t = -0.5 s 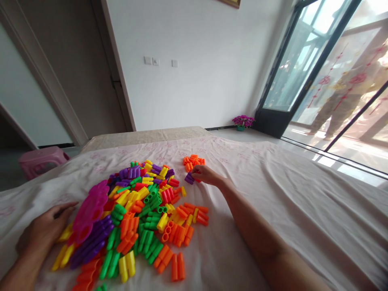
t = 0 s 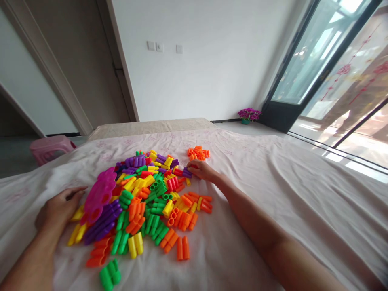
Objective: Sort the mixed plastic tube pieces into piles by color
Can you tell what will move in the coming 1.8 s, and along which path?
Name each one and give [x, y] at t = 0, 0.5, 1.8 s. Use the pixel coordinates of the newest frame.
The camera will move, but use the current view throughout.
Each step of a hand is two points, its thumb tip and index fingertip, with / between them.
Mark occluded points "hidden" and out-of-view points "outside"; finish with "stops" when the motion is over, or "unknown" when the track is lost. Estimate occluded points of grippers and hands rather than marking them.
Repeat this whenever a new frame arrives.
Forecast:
purple tube piece: [187, 172] [173, 170] hidden
red tube piece: hidden [182, 167] [222, 165]
left hand: [88, 191]/[84, 192] [161, 166]/[161, 163] [76, 193]/[74, 195]
right hand: [189, 169]/[187, 170] [177, 172]/[174, 167] [222, 165]/[222, 163]

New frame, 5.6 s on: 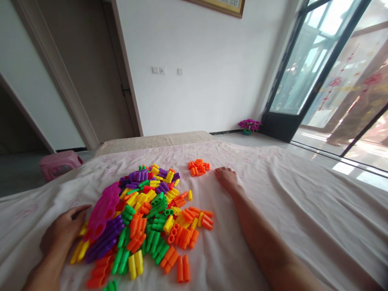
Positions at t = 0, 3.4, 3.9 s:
left hand: [88, 207]/[86, 209] [97, 203]/[98, 203] [98, 202]/[99, 204]
right hand: [215, 173]/[215, 174] [215, 184]/[210, 182] [203, 182]/[199, 179]

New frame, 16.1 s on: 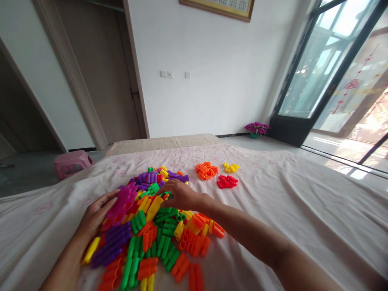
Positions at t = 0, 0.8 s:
right hand: [161, 207]/[157, 198] [171, 189]/[172, 187]

